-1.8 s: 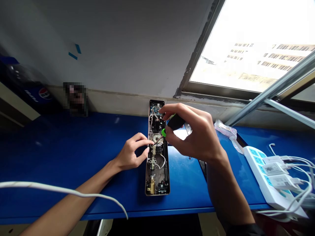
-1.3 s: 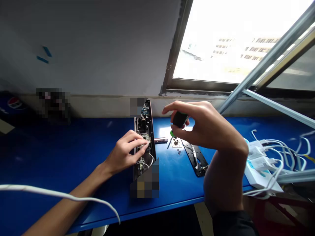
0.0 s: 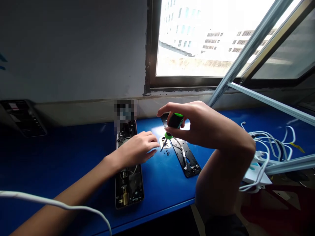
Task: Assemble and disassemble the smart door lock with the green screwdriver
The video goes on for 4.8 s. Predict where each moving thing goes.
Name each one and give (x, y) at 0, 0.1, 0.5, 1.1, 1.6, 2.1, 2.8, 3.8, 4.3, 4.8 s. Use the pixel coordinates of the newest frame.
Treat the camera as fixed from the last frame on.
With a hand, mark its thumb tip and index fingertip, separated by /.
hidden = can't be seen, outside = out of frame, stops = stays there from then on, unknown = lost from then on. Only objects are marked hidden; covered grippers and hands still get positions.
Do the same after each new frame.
green and black screwdriver: (172, 126) (165, 126) (114, 132) (103, 147) (103, 149) (103, 150) (102, 147) (103, 144) (102, 147) (101, 140)
left hand: (155, 150)/(159, 151) (144, 148)/(151, 146) (111, 157)/(120, 149) (111, 158)/(118, 153) stops
right hand: (171, 130)/(158, 119) (163, 130)/(150, 119) (113, 135)/(99, 121) (104, 151)/(91, 142) (104, 151)/(84, 145) (99, 152)/(88, 147) (99, 148)/(86, 144) (103, 148)/(85, 144) (104, 150)/(84, 142) (110, 146)/(81, 137)

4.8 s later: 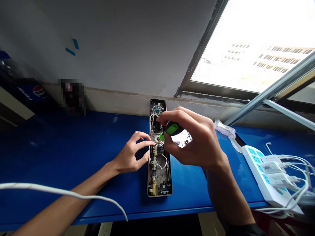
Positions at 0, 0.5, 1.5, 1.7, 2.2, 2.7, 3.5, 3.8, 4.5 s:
green and black screwdriver: (168, 131) (200, 131) (224, 134) (219, 132) (190, 132) (186, 135) (187, 135) (188, 136) (189, 136)
left hand: (148, 151)/(154, 147) (164, 149)/(167, 150) (184, 153)/(183, 153) (173, 145)/(178, 145) (154, 151)/(163, 146) stops
right hand: (171, 137)/(157, 125) (198, 134)/(187, 122) (222, 137)/(213, 128) (216, 136)/(208, 127) (188, 136)/(184, 131) (175, 138)/(182, 135) (177, 138)/(174, 129) (178, 139)/(170, 125) (181, 138)/(171, 123)

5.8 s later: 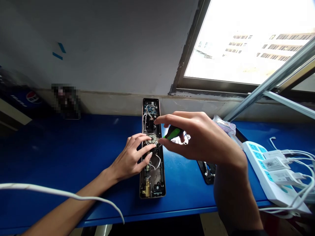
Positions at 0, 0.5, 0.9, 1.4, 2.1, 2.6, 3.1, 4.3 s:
green and black screwdriver: (171, 134) (173, 133) (171, 132) (178, 129) (213, 132) (229, 132) (229, 132) (175, 124)
left hand: (149, 153)/(155, 146) (149, 154)/(156, 146) (148, 154)/(156, 147) (150, 153)/(155, 146) (178, 153)/(178, 155) (183, 149)/(179, 154) (178, 149)/(176, 153) (142, 141)/(148, 134)
right hand: (164, 140)/(156, 126) (164, 137)/(156, 126) (166, 136)/(154, 123) (177, 131)/(162, 117) (207, 134)/(196, 120) (220, 134)/(209, 119) (222, 135)/(209, 119) (173, 127)/(174, 128)

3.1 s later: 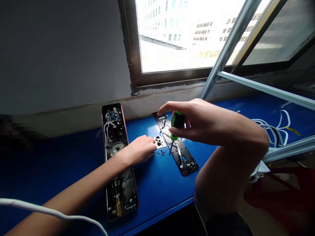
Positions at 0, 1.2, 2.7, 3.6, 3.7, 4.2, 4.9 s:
green and black screwdriver: (177, 126) (129, 131) (138, 168) stops
left hand: (151, 151)/(150, 156) (104, 157)/(108, 148) (105, 159)/(104, 144) (104, 158)/(102, 142) (102, 153)/(101, 139) (96, 132)/(99, 124) (96, 133)/(102, 126)
right hand: (173, 130)/(159, 116) (130, 133)/(131, 134) (134, 146)/(135, 148) (141, 143)/(135, 144) (137, 140)/(131, 142) (108, 132)/(102, 132) (106, 131)/(103, 134)

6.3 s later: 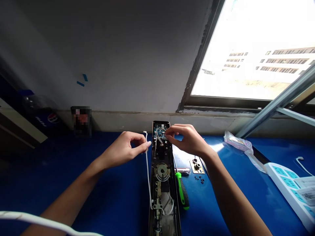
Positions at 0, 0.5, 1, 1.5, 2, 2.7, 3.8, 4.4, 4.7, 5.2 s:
long white lock cable: (148, 170) (147, 173) (144, 173) (144, 176) (148, 187) stops
left hand: (152, 143)/(144, 154) (150, 144)/(146, 152) (147, 139)/(146, 144) (147, 138)/(144, 145) (149, 138)/(152, 135) (147, 134)/(149, 130) (156, 148)/(158, 135) (157, 149)/(159, 137) (157, 146)/(157, 135) (162, 154)/(161, 137)
right hand: (168, 136)/(166, 139) (169, 140)/(167, 143) (167, 141)/(165, 144) (165, 144)/(161, 144) (159, 145)/(153, 138) (155, 147)/(147, 148) (162, 144)/(162, 144) (162, 141)/(162, 143) (165, 136)/(163, 135) (173, 151)/(169, 145)

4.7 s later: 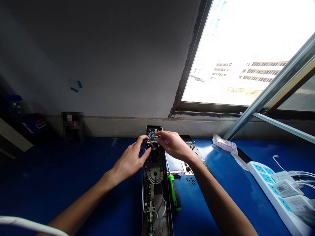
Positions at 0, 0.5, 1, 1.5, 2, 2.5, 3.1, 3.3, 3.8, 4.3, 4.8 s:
green and black screwdriver: (174, 188) (174, 188) (174, 188) (174, 188) (174, 188) (174, 188) (174, 188) (174, 188) (174, 188) (178, 180) (179, 148)
thin red connector wire: (159, 141) (161, 145) (159, 146) (159, 147) (157, 148) (157, 148) (160, 145) (164, 141) (159, 143) stops
left hand: (151, 150)/(150, 139) (155, 157)/(154, 141) (154, 157)/(154, 142) (153, 158)/(154, 142) (153, 158)/(154, 141) (153, 157)/(154, 140) (153, 157)/(153, 140) (153, 157)/(153, 141) (153, 157)/(153, 141) (153, 157)/(155, 141) (150, 157)/(152, 139)
right hand: (158, 140)/(156, 139) (165, 154)/(162, 148) (164, 153)/(159, 147) (162, 150)/(159, 146) (161, 147)/(157, 149) (161, 148)/(155, 153) (165, 146)/(160, 148) (167, 146)/(167, 145) (170, 169)/(172, 167) (168, 167)/(170, 164) (171, 146)/(172, 149)

